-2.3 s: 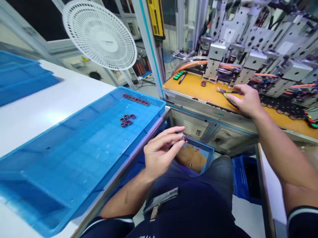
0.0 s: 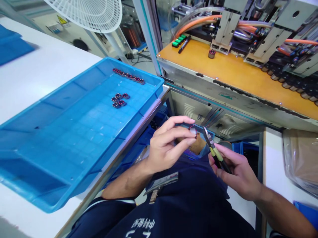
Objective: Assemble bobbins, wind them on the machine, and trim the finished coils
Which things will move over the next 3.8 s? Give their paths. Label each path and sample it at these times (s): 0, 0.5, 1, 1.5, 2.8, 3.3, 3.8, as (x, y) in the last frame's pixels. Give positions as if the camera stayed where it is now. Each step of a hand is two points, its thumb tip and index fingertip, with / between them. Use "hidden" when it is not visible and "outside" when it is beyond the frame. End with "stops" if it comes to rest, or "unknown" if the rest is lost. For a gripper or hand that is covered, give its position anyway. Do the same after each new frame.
green-and-black cutting pliers: (215, 152) (215, 161) (213, 159) (212, 157) hidden (248, 72) (246, 71)
red-wound stator coil: (193, 132) (194, 136) (193, 136) (192, 135) (98, 111) (103, 108) (108, 104)
left hand: (193, 141)/(194, 137) (193, 146)/(180, 137) (193, 146)/(181, 136) (191, 145)/(181, 134) (109, 110)/(105, 108) (122, 75)/(112, 60) unknown
right hand: (214, 168)/(207, 145) (221, 184)/(212, 150) (217, 183)/(210, 149) (216, 180)/(212, 147) unknown

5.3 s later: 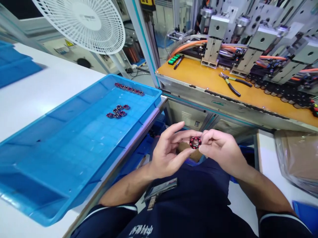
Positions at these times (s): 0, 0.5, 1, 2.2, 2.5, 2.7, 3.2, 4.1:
red-wound stator coil: (195, 142) (197, 147) (199, 148) (198, 155) (199, 156) (199, 157) (199, 161) (196, 160)
left hand: (194, 151)/(183, 123) (197, 158)/(186, 124) (198, 160)/(202, 142) (198, 165)/(201, 148) (199, 166)/(203, 149) (199, 168)/(204, 151) (201, 177)/(206, 154) (196, 174)/(202, 157)
right hand: (200, 147)/(205, 147) (203, 150)/(205, 147) (205, 148)/(209, 153) (202, 142)/(208, 148) (202, 152)/(205, 154) (204, 154)/(207, 161) (207, 159)/(208, 167) (206, 164)/(203, 165)

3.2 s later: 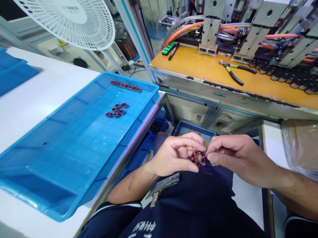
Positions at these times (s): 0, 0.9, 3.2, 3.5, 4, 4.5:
red-wound stator coil: (198, 158) (194, 158) (202, 140) (195, 149) (197, 136) (202, 137)
left hand: (200, 176)/(204, 152) (193, 174)/(201, 155) (191, 159)/(200, 140) (177, 155)/(182, 139) (196, 156)/(185, 142) (201, 145)/(202, 137)
right hand: (206, 156)/(207, 165) (206, 163)/(202, 164) (215, 146)/(213, 145) (207, 148)/(204, 150) (214, 135)/(210, 139) (215, 137)/(212, 142)

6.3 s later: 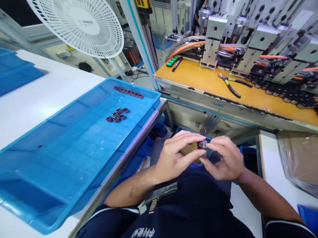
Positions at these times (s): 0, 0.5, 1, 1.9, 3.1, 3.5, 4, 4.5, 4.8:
green-and-black cutting pliers: (230, 82) (230, 82) (230, 82) (233, 98) (204, 158) (206, 155) (210, 162) (206, 161) (205, 161)
red-wound stator coil: (202, 145) (199, 145) (199, 149) (181, 132) (185, 135) (187, 137) (188, 141) (186, 142) (186, 141)
left hand: (205, 152)/(208, 139) (199, 152)/(202, 144) (198, 156)/(204, 151) (183, 139)/(183, 133) (186, 142)/(189, 137) (186, 144)/(189, 140) (187, 150)/(173, 144) stops
right hand: (200, 156)/(204, 148) (216, 146)/(216, 153) (209, 150)/(212, 162) (228, 109)/(230, 95) (206, 177)/(197, 151) (206, 168)/(199, 148) (216, 183)/(207, 152) (212, 182)/(202, 151) (213, 182)/(202, 151)

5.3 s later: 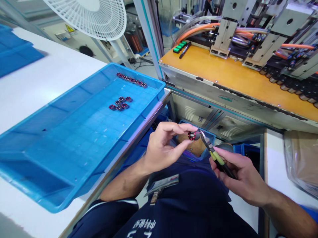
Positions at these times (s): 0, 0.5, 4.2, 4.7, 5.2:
red-wound stator coil: (194, 136) (180, 129) hidden hidden hidden
left hand: (191, 144)/(182, 135) (175, 133)/(177, 117) unknown
right hand: (216, 171)/(206, 147) (219, 165)/(213, 144) outside outside outside

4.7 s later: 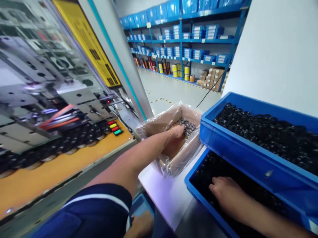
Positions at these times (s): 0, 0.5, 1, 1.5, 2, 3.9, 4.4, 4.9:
grey metal stator core: hidden (155, 153) outside outside outside outside outside outside
left hand: (188, 132)/(188, 129) (164, 164)/(168, 149) outside outside outside outside outside outside
right hand: (221, 195)/(213, 197) (215, 180)/(212, 183) outside outside outside unknown

